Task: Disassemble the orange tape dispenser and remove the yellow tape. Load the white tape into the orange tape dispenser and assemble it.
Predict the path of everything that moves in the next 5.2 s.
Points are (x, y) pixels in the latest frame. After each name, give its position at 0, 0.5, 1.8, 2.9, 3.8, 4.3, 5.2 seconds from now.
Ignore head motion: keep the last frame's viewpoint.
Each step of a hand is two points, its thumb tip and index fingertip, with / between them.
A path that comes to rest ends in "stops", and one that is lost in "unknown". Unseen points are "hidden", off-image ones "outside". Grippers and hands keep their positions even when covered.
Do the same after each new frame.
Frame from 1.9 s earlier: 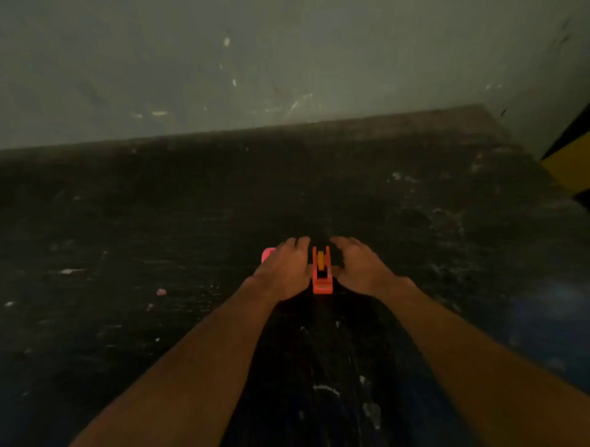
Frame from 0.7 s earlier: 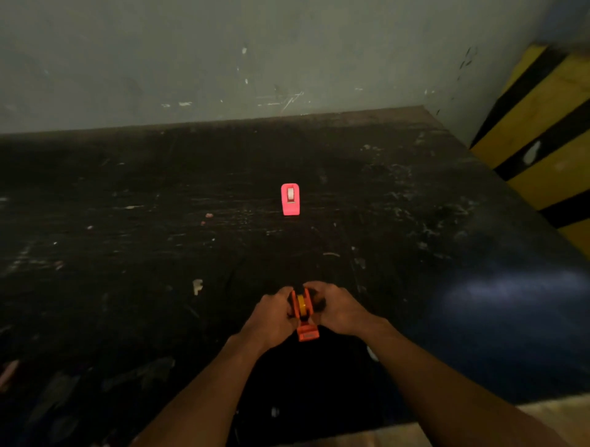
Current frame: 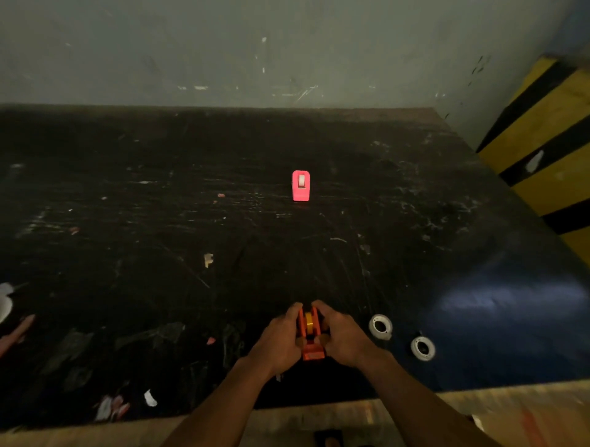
orange tape dispenser body: (314, 336) (314, 335) (313, 334) (313, 334) (313, 334) (313, 332) (286, 319)
orange dispenser side cover: (301, 330) (245, 335) (243, 326) stops
yellow tape roll: (309, 323) (307, 323) (285, 338) (382, 345) hidden hidden (382, 345)
white tape roll: (381, 326) (381, 326) hidden (443, 311) (281, 359) (274, 338) (272, 305)
left hand: (303, 339)/(301, 299) (241, 344)/(235, 304) (290, 352)/(283, 317) (401, 356)/(380, 314) (283, 368)/(280, 334) (278, 349)/(276, 320) (278, 316)/(275, 299)
right hand: (318, 336)/(312, 298) (314, 338)/(309, 297) (356, 330)/(354, 299) (426, 306)/(420, 296) (327, 329)/(322, 331) (316, 343)/(310, 296) (286, 324)/(283, 285)

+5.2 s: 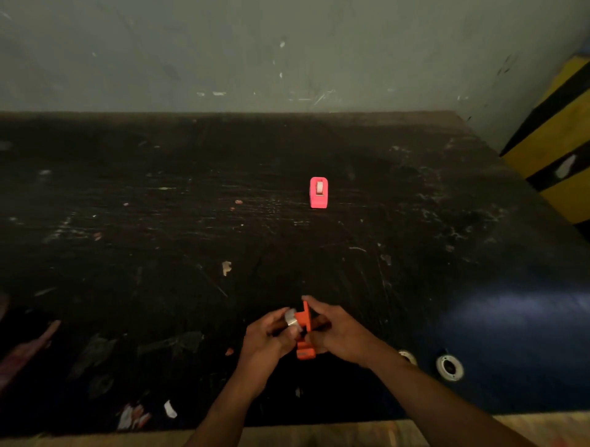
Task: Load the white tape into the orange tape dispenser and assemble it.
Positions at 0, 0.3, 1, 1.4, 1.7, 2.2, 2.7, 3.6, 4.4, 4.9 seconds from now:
orange tape dispenser body: (305, 332) (301, 364) (316, 341) (316, 339) (315, 338) (311, 334) (266, 362) (251, 373) (361, 263) (371, 218)
orange dispenser side cover: (261, 338) (261, 338) (260, 329) (259, 324) (269, 337) (273, 329) (244, 362) (232, 371) (352, 255) (364, 210)
white tape roll: (292, 319) (294, 346) (312, 326) (312, 323) (311, 323) (310, 319) (257, 345) (242, 357) (359, 250) (369, 208)
left hand: (298, 330)/(294, 311) (294, 365)/(293, 335) (283, 331)/(275, 301) (265, 332)/(256, 310) (258, 316)/(259, 306) (280, 308)/(283, 307) (248, 341)/(251, 329) (242, 395)/(248, 355) (360, 271)/(359, 248) (379, 221)/(375, 208)
right hand: (306, 338)/(303, 296) (300, 367)/(297, 321) (316, 345)/(312, 308) (315, 344)/(312, 307) (314, 343)/(310, 306) (310, 341)/(310, 307) (264, 369)/(258, 328) (250, 383)/(246, 340) (365, 267)/(362, 234) (374, 224)/(370, 199)

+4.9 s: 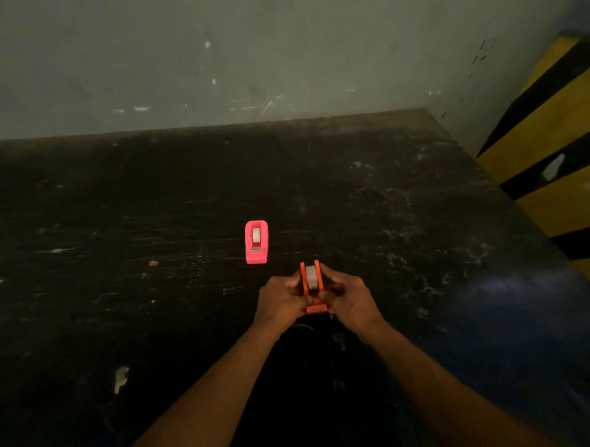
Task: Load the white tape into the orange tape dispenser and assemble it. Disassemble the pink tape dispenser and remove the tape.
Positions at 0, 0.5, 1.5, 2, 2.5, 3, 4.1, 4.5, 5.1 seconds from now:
orange tape dispenser body: (316, 289) (306, 244) (307, 248) (307, 242) stops
orange dispenser side cover: (304, 282) (297, 238) (297, 232) (296, 232) (297, 233) stops
white tape roll: (312, 277) (303, 235) stops
left hand: (322, 302)/(319, 277) (302, 251)/(303, 238) (303, 237)/(298, 240) (302, 241)/(296, 238) (303, 243)/(295, 239) (308, 245)/(294, 240) (302, 242)/(297, 241) (301, 245)/(299, 238) (293, 240)/(289, 232)
right hand: (321, 297)/(313, 261) (312, 251)/(305, 231) (305, 228)/(300, 229) (313, 252)/(303, 247) (312, 266)/(306, 263) (306, 263)/(304, 260) (305, 251)/(310, 236) (309, 256)/(310, 237) (311, 259)/(317, 235)

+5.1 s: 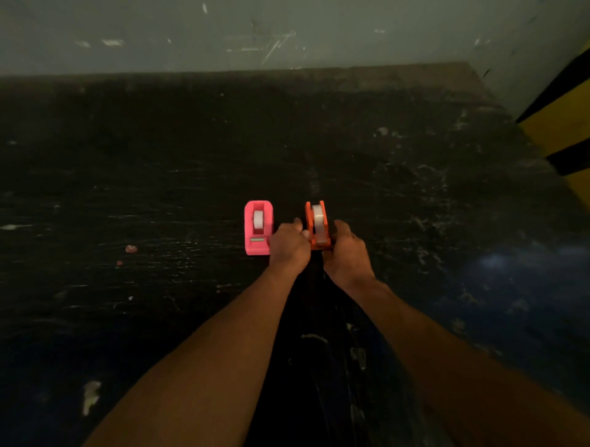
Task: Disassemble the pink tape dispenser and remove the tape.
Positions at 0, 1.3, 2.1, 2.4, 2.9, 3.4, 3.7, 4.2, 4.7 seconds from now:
pink tape dispenser: (258, 228) (254, 258) outside outside outside outside outside outside outside
thin white tape roll: (258, 219) (252, 250) outside outside outside outside outside outside outside
left hand: (305, 230)/(299, 218) (238, 267)/(238, 235) outside outside outside outside outside outside outside
right hand: (326, 253)/(334, 223) (259, 260)/(258, 234) outside outside outside outside outside outside outside

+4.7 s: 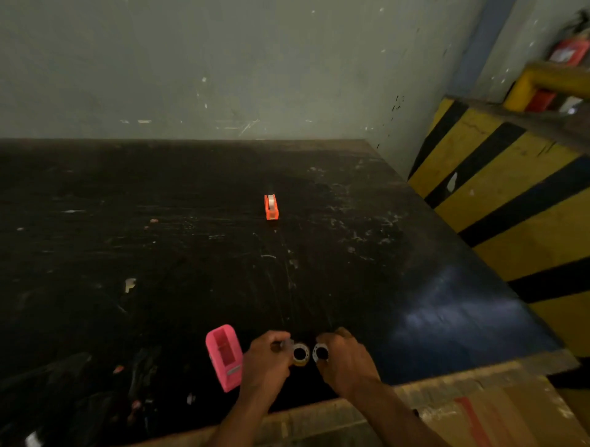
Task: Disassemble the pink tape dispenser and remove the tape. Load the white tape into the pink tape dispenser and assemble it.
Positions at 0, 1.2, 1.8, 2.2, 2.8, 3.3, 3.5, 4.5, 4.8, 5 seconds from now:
white tape roll: hidden (339, 356) (256, 338) (221, 345) (248, 318) (252, 327) (245, 330) (217, 332) (210, 342) (211, 346)
thin white tape roll: (321, 353) (322, 329) stops
small tape spindle: (284, 346) (282, 344) (225, 344) (194, 344) (241, 322) (248, 330) (241, 335) (211, 336) (202, 347) (203, 351)
left hand: (289, 339)/(290, 331) (285, 341)/(284, 329) (226, 348)/(226, 337) (194, 347)/(196, 333) (238, 325)/(238, 310) (246, 337)/(241, 327) (240, 338)/(238, 331) (209, 338)/(209, 332) (201, 352)/(199, 344) (203, 358)/(199, 348)
right hand: (318, 357)/(314, 335) (330, 364)/(345, 325) (248, 366)/(249, 331) (217, 365)/(222, 321) (252, 309)/(240, 304) (259, 318)/(246, 312) (256, 325)/(239, 319) (225, 329)/(209, 321) (215, 340)/(204, 331) (216, 344)/(207, 333)

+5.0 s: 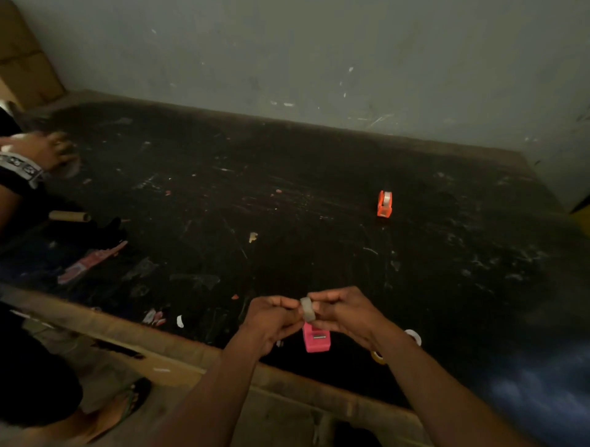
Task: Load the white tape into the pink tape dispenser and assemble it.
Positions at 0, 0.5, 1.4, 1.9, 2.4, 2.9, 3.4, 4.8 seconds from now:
white tape roll: (307, 309) (321, 292) (314, 311) (313, 315) (312, 300) (332, 238) (350, 197) (351, 195)
pink tape dispenser: (316, 335) (316, 335) (316, 335) (315, 326) (312, 311) (330, 249) (349, 206) (350, 204)
small tape spindle: (301, 310) (316, 292) hidden hidden hidden hidden hidden hidden
left hand: (299, 316)/(299, 306) (314, 295)/(315, 287) (310, 308)/(307, 304) (311, 312)/(301, 306) (316, 297)/(303, 298) (335, 237)/(329, 235) (348, 195)/(347, 195) (346, 195)/(345, 192)
right hand: (314, 308)/(307, 297) (329, 295)/(322, 287) (315, 312)/(314, 306) (314, 314)/(315, 308) (317, 298)/(319, 306) (337, 238)/(337, 241) (358, 196)/(355, 200) (351, 192)/(351, 193)

